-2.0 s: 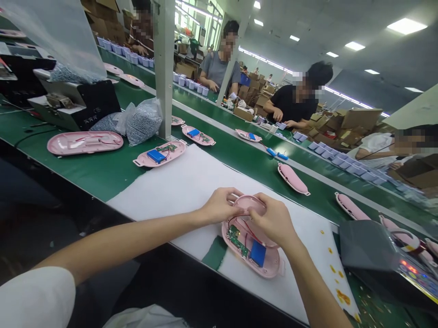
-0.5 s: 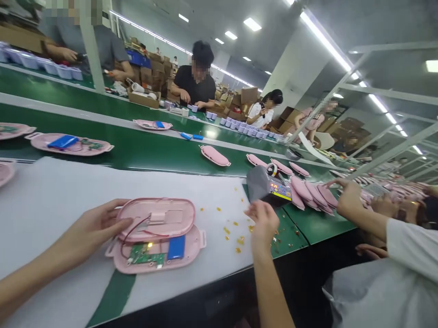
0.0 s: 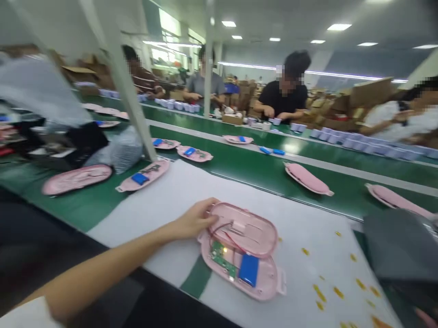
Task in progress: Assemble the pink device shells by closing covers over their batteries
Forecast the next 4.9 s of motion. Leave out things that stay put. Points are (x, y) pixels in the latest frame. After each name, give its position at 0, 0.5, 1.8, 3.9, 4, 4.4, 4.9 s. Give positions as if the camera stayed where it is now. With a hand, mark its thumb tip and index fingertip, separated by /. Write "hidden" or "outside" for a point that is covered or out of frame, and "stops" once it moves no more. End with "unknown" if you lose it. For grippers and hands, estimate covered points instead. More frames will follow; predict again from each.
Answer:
pink shell cover with wires: (242, 229) (240, 223) (241, 229) (288, 173) stops
pink shell base with blue battery: (194, 154) (194, 154) (194, 154) (240, 245) (236, 242) (224, 250) (222, 249)
pink shell cover with wires: hidden hidden hidden hidden hidden (240, 237) (227, 224)
left hand: (218, 216)/(220, 212) (214, 218)/(221, 210) (211, 232)/(218, 236) (239, 236)/(232, 229) (233, 232)/(229, 227) (212, 218)/(215, 221) (215, 220)/(214, 198)

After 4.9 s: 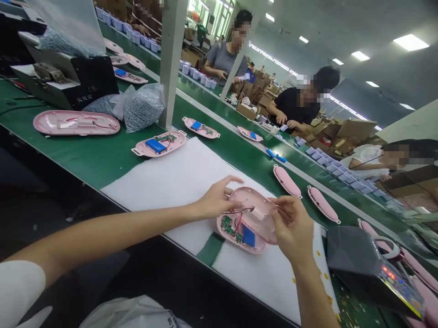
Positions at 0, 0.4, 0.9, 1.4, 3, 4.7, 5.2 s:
pink shell cover with wires: (255, 213) (244, 205) (250, 209) (256, 213) (239, 226) hidden hidden
pink shell base with blue battery: (201, 128) (201, 128) (201, 128) (201, 128) (201, 128) hidden (246, 227)
left hand: (245, 208)/(242, 188) (243, 208)/(239, 200) unknown
right hand: (272, 209)/(274, 203) (240, 201)/(241, 196) unknown

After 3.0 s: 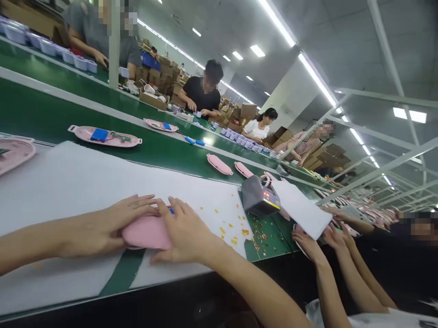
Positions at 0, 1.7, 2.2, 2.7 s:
pink shell base with blue battery: (105, 137) hidden (190, 235) (172, 234)

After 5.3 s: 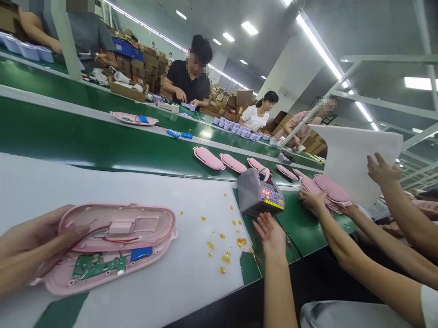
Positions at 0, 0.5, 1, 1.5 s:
right hand: (269, 212)/(264, 216) (87, 219)/(96, 229) (84, 225)/(103, 227) (86, 221)/(104, 227)

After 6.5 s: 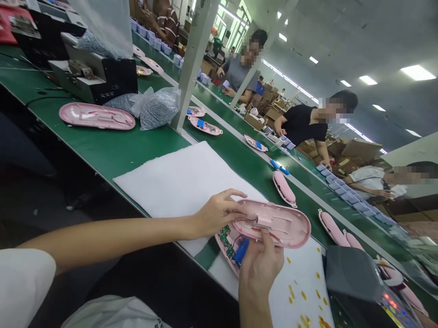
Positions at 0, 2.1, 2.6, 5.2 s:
pink shell cover with wires: (270, 223) (246, 210) (238, 212) hidden
left hand: (247, 216)/(251, 216) (243, 211)/(240, 203) (232, 209)/(235, 209) unknown
right hand: (265, 224)/(275, 214) (391, 325)/outside (239, 202)/(236, 209) unknown

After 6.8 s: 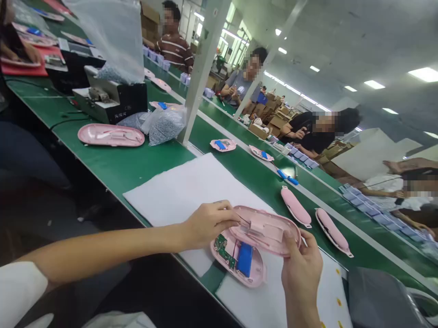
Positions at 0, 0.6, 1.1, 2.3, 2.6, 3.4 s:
pink shell cover with wires: (264, 231) (273, 247) (260, 237) (254, 227) (253, 225) (236, 220)
left hand: (238, 222)/(242, 226) (242, 241)/(243, 243) (241, 228)/(237, 211) unknown
right hand: (287, 228)/(290, 228) (296, 254)/(310, 264) (285, 238)/(295, 236) unknown

